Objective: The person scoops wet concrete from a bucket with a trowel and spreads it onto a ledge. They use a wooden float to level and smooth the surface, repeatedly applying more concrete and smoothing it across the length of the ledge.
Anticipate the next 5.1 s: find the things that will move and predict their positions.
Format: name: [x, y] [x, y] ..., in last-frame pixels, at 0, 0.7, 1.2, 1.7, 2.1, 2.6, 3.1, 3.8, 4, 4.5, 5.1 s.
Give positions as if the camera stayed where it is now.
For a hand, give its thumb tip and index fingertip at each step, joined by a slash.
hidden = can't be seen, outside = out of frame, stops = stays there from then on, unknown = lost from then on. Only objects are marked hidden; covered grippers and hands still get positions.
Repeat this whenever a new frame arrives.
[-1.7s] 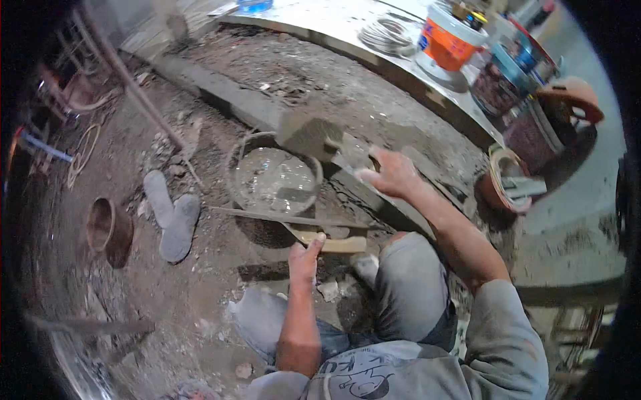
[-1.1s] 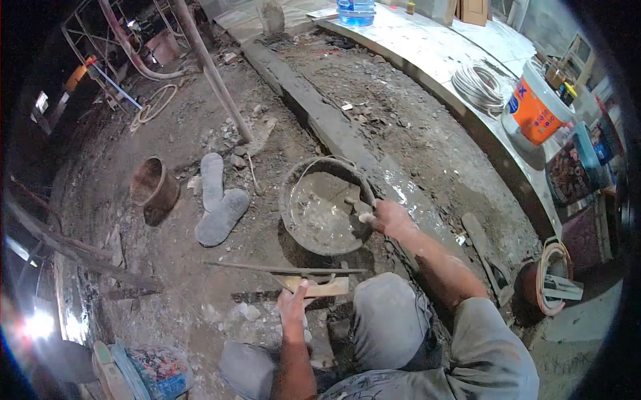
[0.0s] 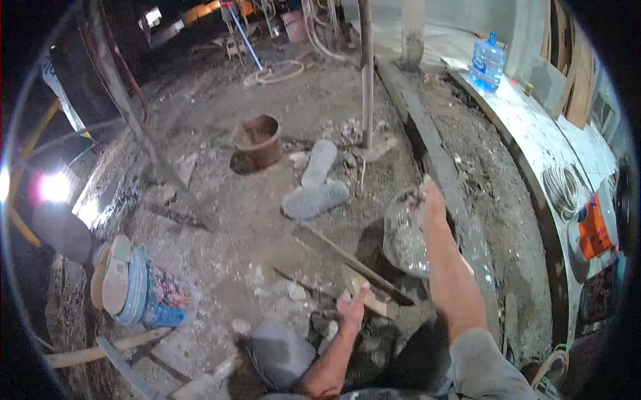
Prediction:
steel trowel with wooden handle: [444, 235] [431, 237] [431, 237] [360, 221] [344, 220] [343, 210] [355, 218] [366, 233] [372, 235] [369, 239] [358, 231]
long wooden float: [358, 272] [319, 296] [322, 282] [334, 272] [335, 270] [324, 274] [324, 275] [331, 270] [332, 269] stops
gray bucket of wet concrete: [416, 233] [381, 233] [340, 229] [345, 225] stops
left hand: [365, 284]/[361, 287] [331, 313]/[333, 311] [328, 298]/[327, 297] [332, 285]/[333, 289] [332, 282]/[340, 291] [321, 286]/[331, 290] [317, 282]/[329, 290] [327, 280]/[336, 287] stops
right hand: [425, 176]/[417, 184] [384, 175]/[380, 180] [318, 205]/[321, 204] [377, 226]/[384, 213] [381, 227]/[370, 216] [367, 221]/[368, 218] [382, 220]/[378, 227] [375, 236]/[380, 226] [365, 215]/[370, 205] [379, 242]/[391, 240] [368, 239]/[361, 221]

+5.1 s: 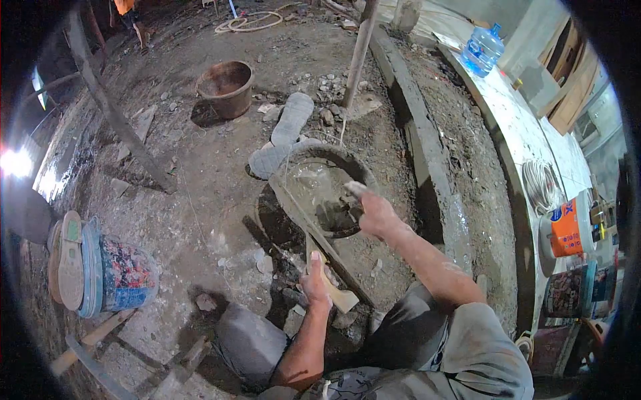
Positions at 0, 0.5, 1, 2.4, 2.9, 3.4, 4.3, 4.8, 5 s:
steel trowel with wooden handle: [346, 201] [348, 213] [339, 172] [339, 172] [352, 195] [349, 219] [343, 182] [329, 227] [332, 224]
long wooden float: [317, 242] [312, 245] [307, 251] [305, 253] [305, 248] [315, 248] [309, 247] stops
left hand: [313, 255]/[322, 263] [306, 256]/[318, 262] [297, 257]/[313, 263] [293, 260]/[309, 262] [296, 259]/[311, 263] [302, 255]/[316, 255] [301, 258]/[316, 258] stops
right hand: [357, 212]/[350, 189] [358, 218]/[370, 208] [385, 190]/[384, 181] [379, 179]/[379, 178] [376, 208]/[377, 202] [379, 238]/[379, 229] [381, 216]/[380, 211] [353, 246]/[358, 245] [350, 243]/[353, 243]

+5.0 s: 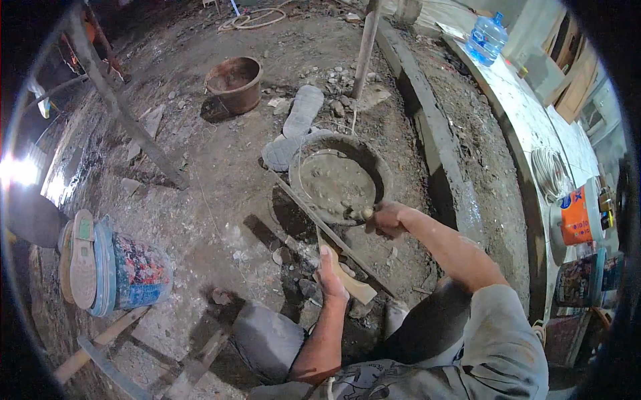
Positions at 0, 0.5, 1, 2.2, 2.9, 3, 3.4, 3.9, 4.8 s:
steel trowel with wooden handle: [349, 211] [352, 198] [362, 192] [484, 203] [476, 209] [479, 212] [479, 203] [488, 197] [480, 188]
long wooden float: [327, 237] [333, 238] [347, 236] [431, 221] [442, 208] [445, 208] stops
left hand: [320, 250]/[335, 250] [321, 246]/[329, 241] [338, 244]/[346, 240] [426, 215]/[428, 227] [439, 203]/[439, 217] [441, 202]/[442, 216] [443, 202]/[444, 215] stops
right hand: [367, 229]/[370, 229] [371, 225]/[369, 227] [385, 221]/[384, 220] [484, 229]/[483, 236] [478, 249]/[482, 248] [481, 251]/[485, 250] [486, 238]/[493, 238] [492, 237]/[499, 232] [490, 209]/[484, 224]

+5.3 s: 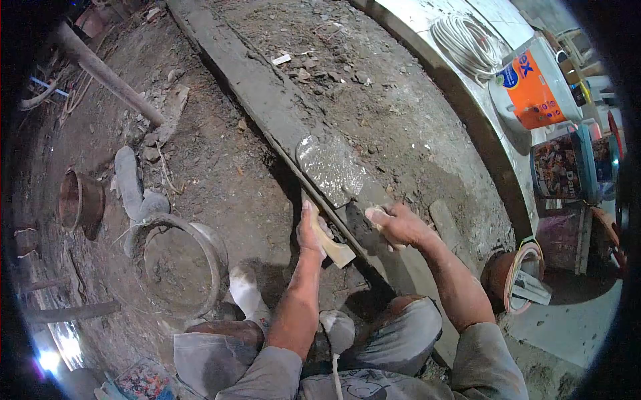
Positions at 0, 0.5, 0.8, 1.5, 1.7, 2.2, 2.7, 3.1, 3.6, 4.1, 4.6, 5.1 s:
steel trowel with wooden handle: [338, 177] [373, 194] [324, 163] [360, 182] [325, 156] [400, 253] [319, 150] [395, 254] [355, 195] [386, 209] [361, 212] [336, 152]
long wooden float: [317, 202] [317, 203] [318, 203] [323, 209] [323, 209] [327, 213] stops
left hand: [305, 203]/[319, 213] [305, 203]/[319, 213] [307, 204]/[321, 214] [312, 209]/[325, 220] [312, 210]/[325, 219] [316, 214]/[328, 225] stops
right hand: [369, 212]/[382, 229] [405, 236]/[408, 243] [352, 181]/[367, 203] [395, 212]/[397, 219] [353, 174]/[368, 193] [432, 284]/[434, 283] [352, 166]/[362, 188] [429, 286]/[433, 287] [391, 222]/[395, 228] [422, 247]/[424, 251] [399, 248]/[405, 243] [370, 180]/[378, 188]

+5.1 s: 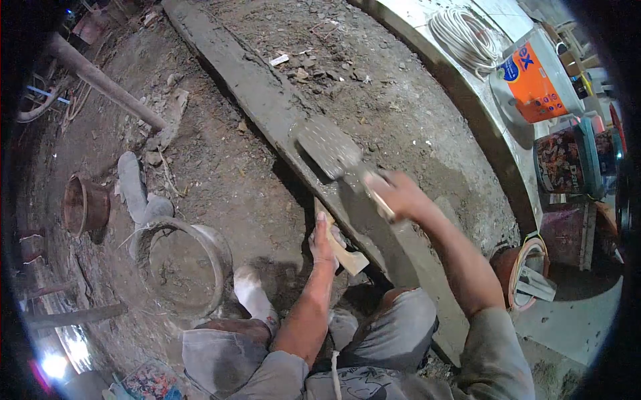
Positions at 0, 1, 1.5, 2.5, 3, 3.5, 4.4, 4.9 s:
steel trowel with wooden handle: [335, 152] [412, 263] [382, 229] [435, 229] [381, 205] [370, 190] [334, 204] [362, 222]
long wooden float: [330, 214] [331, 213] [332, 213] [355, 264] [322, 271] [285, 266] [279, 277] [279, 276]
left hand: [320, 215]/[332, 223] [319, 214]/[333, 223] [320, 214]/[333, 219] [365, 319]/[364, 309] [340, 296]/[339, 290] [303, 279]/[299, 273] [297, 300]/[293, 294] [295, 292]/[294, 289]
right hand: [369, 179]/[378, 187] [442, 303]/[445, 306] [417, 269]/[420, 267] [458, 278]/[457, 278] [412, 243]/[411, 239] [390, 222]/[397, 212] [356, 241]/[374, 235] [375, 256]/[387, 249]

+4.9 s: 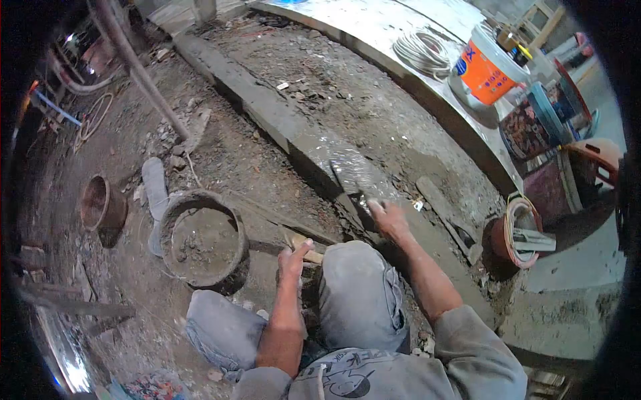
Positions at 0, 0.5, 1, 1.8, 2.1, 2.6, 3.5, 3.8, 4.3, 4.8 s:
steel trowel with wooden handle: [356, 181] [398, 204] [399, 206] [229, 191] [223, 196] [182, 212] [201, 264] [208, 259] [202, 253] [199, 248]
long wooden float: [293, 231] [302, 228] [310, 233] [148, 250] [131, 271] [120, 302] [124, 278] [124, 272] [128, 276] [141, 264]
left hand: [309, 242]/[307, 246] [313, 239]/[314, 240] [311, 233]/[310, 236] [154, 256]/[177, 262] [132, 282]/[144, 278] [114, 309]/[124, 303] [121, 289]/[133, 282] [122, 283]/[134, 275] [121, 286]/[133, 277] [129, 273]/[144, 265]
right hand: [371, 204]/[380, 205] [411, 236]/[416, 239] [415, 239]/[420, 240] [262, 180]/[271, 189] [243, 207]/[238, 197] [200, 204]/[200, 200] [216, 279]/[227, 271] [227, 281]/[238, 278] [229, 284]/[237, 277] [233, 278]/[239, 271]

